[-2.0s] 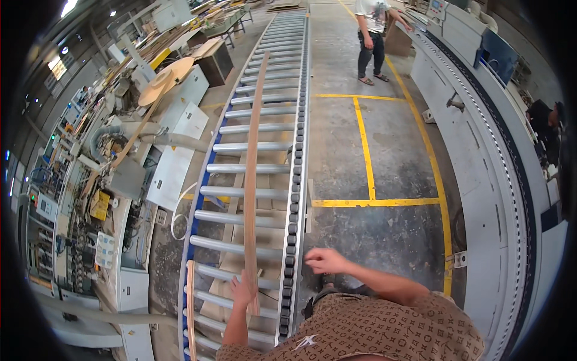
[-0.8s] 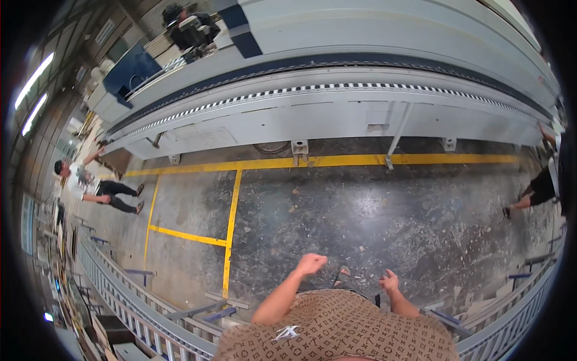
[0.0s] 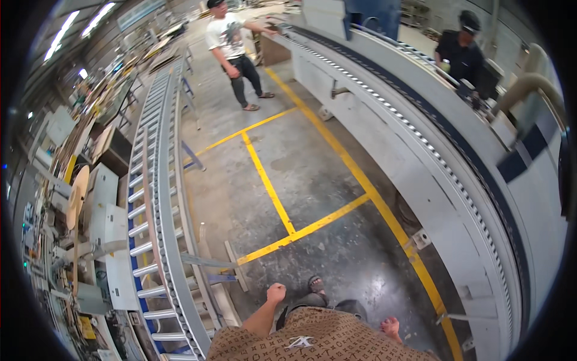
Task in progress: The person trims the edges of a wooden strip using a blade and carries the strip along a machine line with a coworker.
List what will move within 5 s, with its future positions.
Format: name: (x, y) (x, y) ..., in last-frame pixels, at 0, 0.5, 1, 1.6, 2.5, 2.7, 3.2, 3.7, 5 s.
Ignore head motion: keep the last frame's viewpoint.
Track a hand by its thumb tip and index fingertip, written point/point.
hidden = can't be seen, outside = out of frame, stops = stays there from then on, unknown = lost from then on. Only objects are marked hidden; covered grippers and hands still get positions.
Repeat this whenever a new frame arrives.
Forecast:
left hand: (282, 285)/(281, 285) (254, 255)/(253, 259) (239, 198)/(239, 204) (198, 106)/(198, 111) (194, 63)/(193, 64) (195, 70)/(198, 74) (202, 51)/(205, 54) (224, 44)/(224, 46) (231, 40)/(231, 41)
right hand: (386, 318)/(386, 316) (351, 241)/(353, 243) (254, 109)/(256, 112) (244, 111)/(246, 112) (196, 60)/(193, 66) (196, 48)/(196, 50) (226, 59)/(228, 60) (238, 50)/(239, 52) (258, 26)/(262, 24)

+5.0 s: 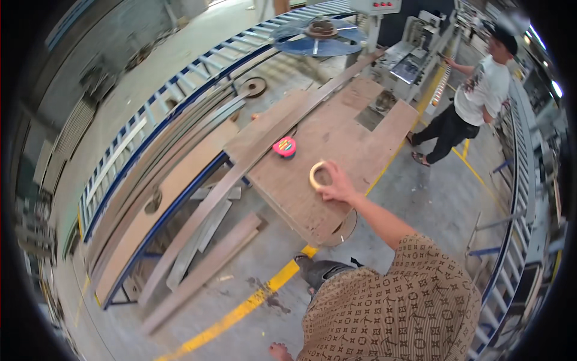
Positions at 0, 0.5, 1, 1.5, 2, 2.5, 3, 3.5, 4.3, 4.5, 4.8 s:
roll of masking tape: (322, 176) (321, 178) (321, 178) (320, 181) (315, 177) (308, 183) stops
left hand: (273, 338)/(272, 338) (242, 229)/(237, 222) (311, 199)/(314, 179) (310, 199)/(313, 193) (315, 199)/(311, 193) (307, 206)/(308, 197) (304, 207)/(306, 198) (305, 206)/(305, 199) (311, 208)/(304, 201) stops
right hand: (319, 188)/(326, 160) (338, 188)/(352, 175) (346, 191)/(355, 184) stops

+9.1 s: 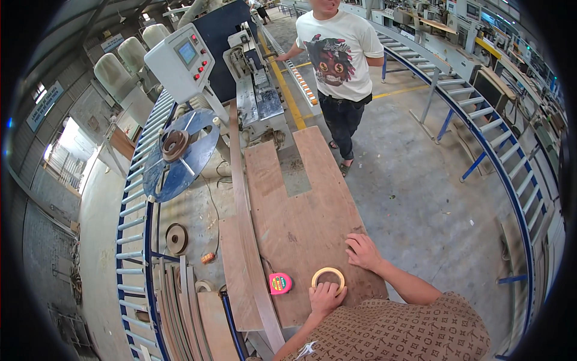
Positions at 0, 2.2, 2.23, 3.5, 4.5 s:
roll of masking tape: (328, 282) (267, 214) stops
left hand: (345, 286)/(336, 290) (335, 253)/(330, 241) stops

